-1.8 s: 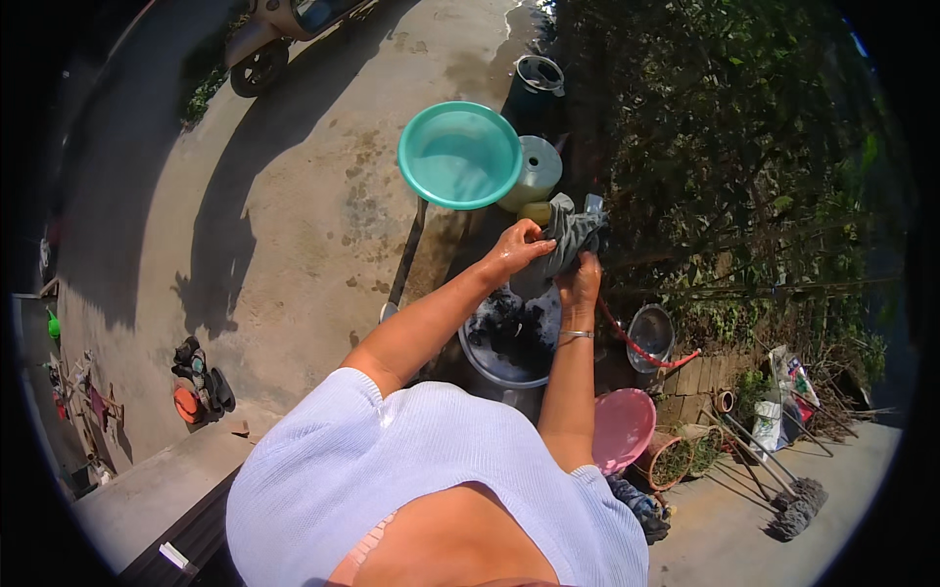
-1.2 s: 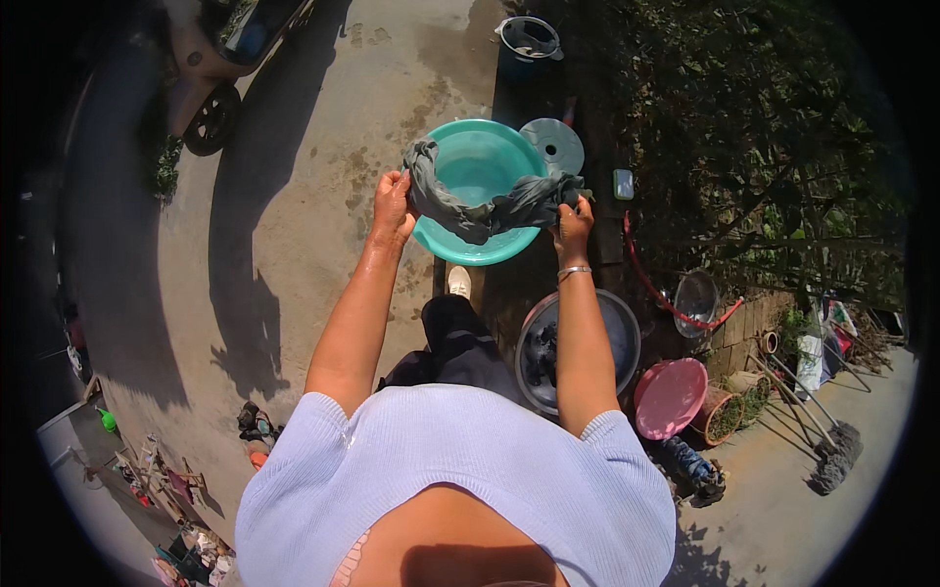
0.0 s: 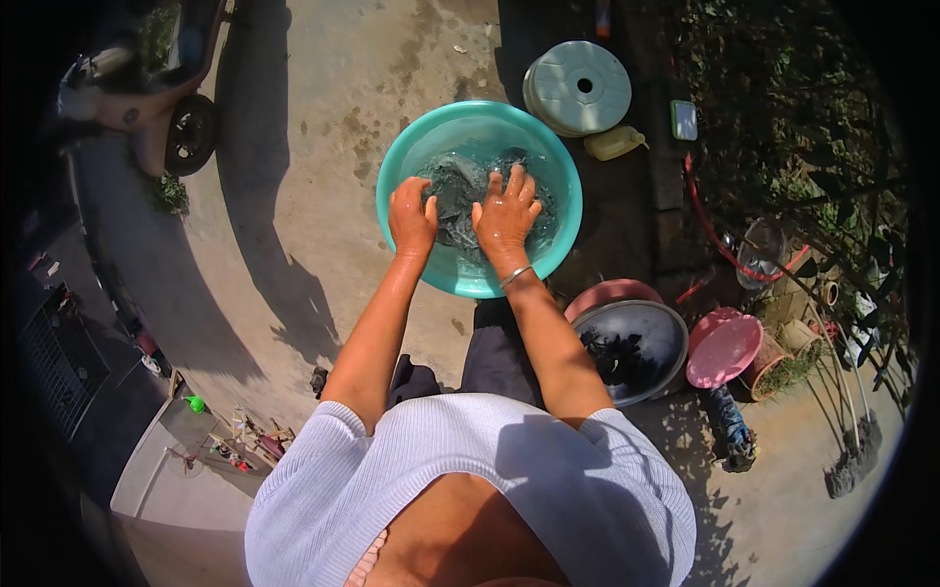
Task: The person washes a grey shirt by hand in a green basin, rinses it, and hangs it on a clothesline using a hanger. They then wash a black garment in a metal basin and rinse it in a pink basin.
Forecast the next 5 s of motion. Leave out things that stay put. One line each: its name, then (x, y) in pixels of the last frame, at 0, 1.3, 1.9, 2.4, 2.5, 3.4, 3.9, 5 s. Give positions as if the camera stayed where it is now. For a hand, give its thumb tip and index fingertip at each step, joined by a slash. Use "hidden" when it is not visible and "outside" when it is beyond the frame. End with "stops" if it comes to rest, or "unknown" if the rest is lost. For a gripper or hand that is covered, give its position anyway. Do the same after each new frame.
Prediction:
grey shirt: (464, 203) (428, 352) (385, 433) (467, 189) (467, 185) (484, 170) (490, 199) (497, 172)
left hand: (433, 202)/(427, 182) (355, 252)/(331, 246) (314, 312)/(330, 298) (445, 198)/(449, 185) (442, 198)/(435, 183) (449, 160)/(472, 166) (428, 158)/(441, 167) (473, 200)/(473, 161)
right hand: (476, 206)/(499, 176) (581, 440)/(598, 450) (515, 536)/(533, 559) (434, 236)/(446, 220) (454, 226)/(474, 207) (468, 194)/(479, 202) (566, 233)/(562, 221) (494, 202)/(514, 165)

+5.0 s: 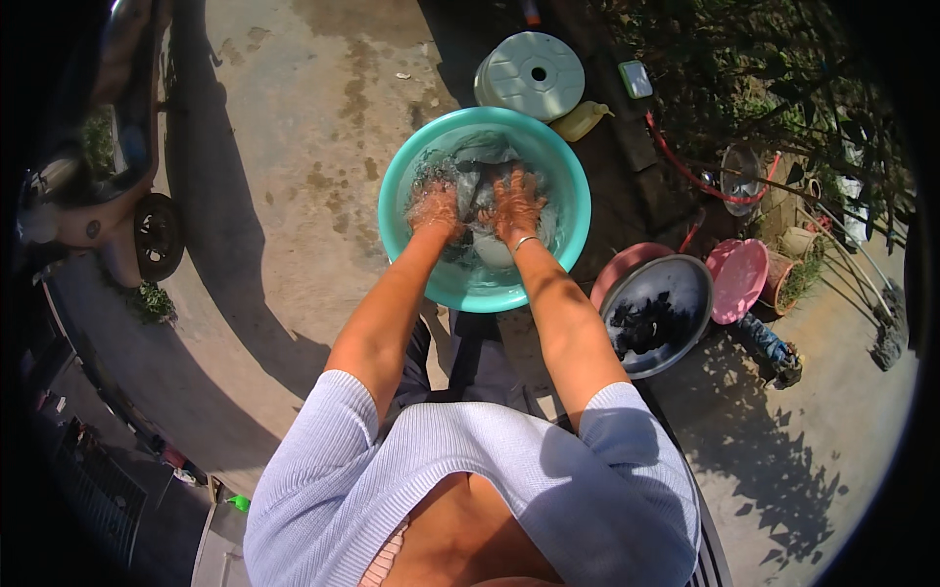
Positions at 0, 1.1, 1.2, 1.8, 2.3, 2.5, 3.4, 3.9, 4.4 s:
grey shirt: (479, 188) (494, 267) (489, 261) (490, 287) (512, 260) (507, 251) (488, 272) (521, 322) (511, 316)
left hand: (465, 223)/(451, 184) (398, 273)/(402, 263) (379, 253)/(387, 242) (476, 223)/(526, 236) (520, 249)/(536, 241) (517, 256)/(515, 227) (470, 275)/(490, 279) (553, 341)/(553, 314) (523, 358)/(514, 302)
right hand: (485, 218)/(494, 176) (548, 248)/(553, 237) (550, 249)/(557, 236) (463, 347)/(508, 302) (528, 333)/(554, 290) (506, 322)/(562, 263) (581, 264)/(534, 217) (554, 270)/(559, 246) (556, 275)/(567, 276)

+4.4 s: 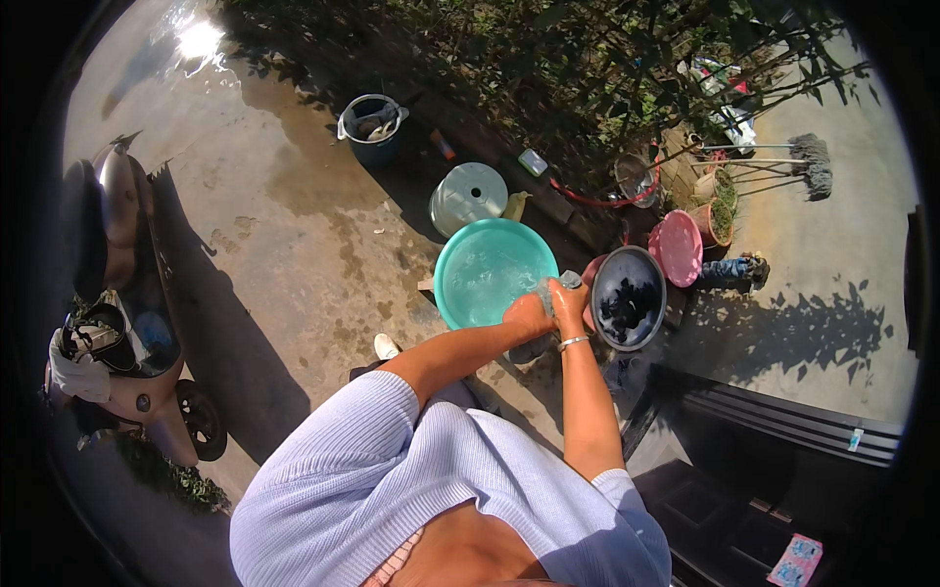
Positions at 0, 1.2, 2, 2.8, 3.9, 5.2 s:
grey shirt: (540, 316) (248, 22) outside hidden hidden hidden
left hand: (560, 327)/(538, 308) (115, 187)/(115, 190) (89, 88)/(88, 90) unknown
right hand: (550, 282)/(556, 281) (259, 4)/outside outside unknown

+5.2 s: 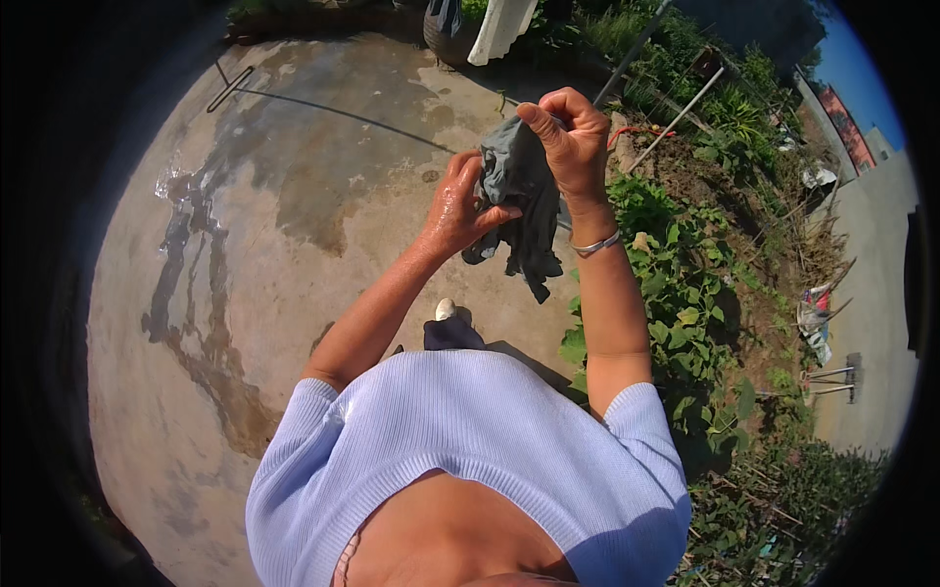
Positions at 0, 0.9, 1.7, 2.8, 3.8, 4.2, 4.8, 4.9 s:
grey shirt: (517, 191) (488, 70) (490, 106) (397, 77) (462, 74) (469, 103) (473, 102) (461, 103)
purple hanger: hidden hidden hidden outside (495, 77) (506, 79) (503, 61) (520, 74)
left hand: (503, 197)/(483, 168) (461, 40)/(452, 33) (476, 74)/(472, 82) (388, 46)/(394, 38) (467, 41)/(469, 30) (452, 73)/(454, 67) (423, 125)/(424, 116) (401, 102)/(408, 95)
right hand: (524, 110)/(540, 117) (556, 47)/(561, 52) (521, 71)/(533, 76) outside (480, 79)/(492, 76) (510, 66)/(511, 65) (514, 59)/(520, 58) (524, 73)/(530, 71)

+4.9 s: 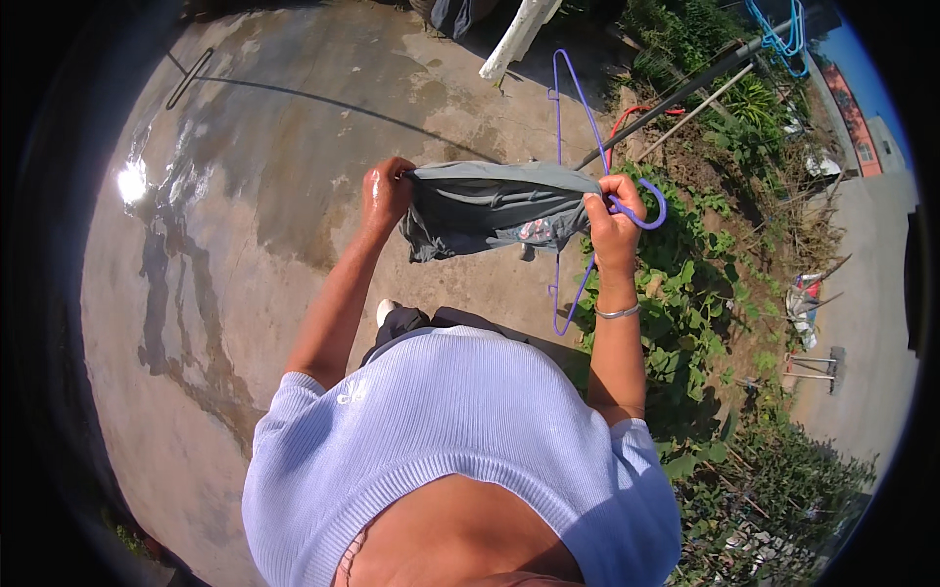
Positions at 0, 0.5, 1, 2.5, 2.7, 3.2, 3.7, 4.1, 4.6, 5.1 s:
grey shirt: (492, 208) (467, 176) (480, 191) (483, 230) (482, 229) (482, 201) (536, 218) (516, 193) (484, 192) (456, 230)
purple hanger: (582, 194) (569, 191) (588, 202) (590, 276) (579, 286) (562, 247) (615, 227) (585, 178) (508, 156) (455, 182)
left hand: (403, 176)/(411, 164) (384, 115)/(390, 107) (398, 104)/(403, 112) (485, 168)/(482, 178) (492, 184)/(480, 187) (553, 278)/(564, 243) (567, 209)/(578, 187) (583, 155)/(593, 136) (482, 159)/(484, 132) (404, 197)/(396, 189)
right hand: (587, 194)/(596, 193) (572, 184)/(581, 189) (587, 199)/(597, 203) (623, 298)/(618, 283) (599, 298)/(593, 287) (532, 248)/(536, 245) (580, 224)/(577, 213) (581, 222)/(575, 210) (574, 216)/(579, 213) (536, 160)/(550, 163)

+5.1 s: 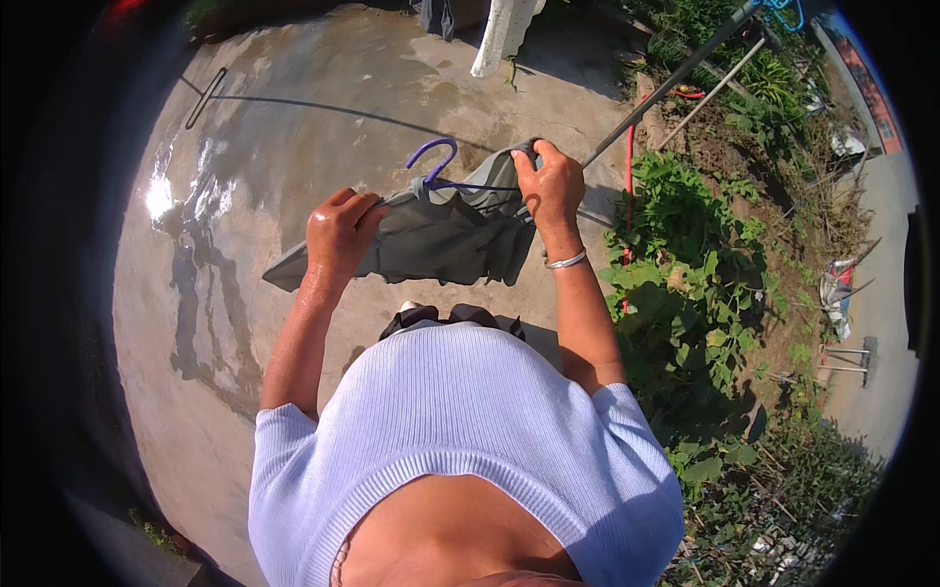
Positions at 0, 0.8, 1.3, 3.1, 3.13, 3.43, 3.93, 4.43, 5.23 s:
grey shirt: (433, 235) (270, 114) (236, 108) outside outside outside outside outside outside
purple hanger: (429, 188) (232, 105) (220, 42) outside outside hidden hidden hidden hidden
left hand: (378, 207)/(371, 200) (203, 146)/(196, 145) (167, 128)/(157, 114) outside outside unknown
right hand: (513, 156)/(529, 158) (348, 47)/(343, 4) outside outside outside unknown

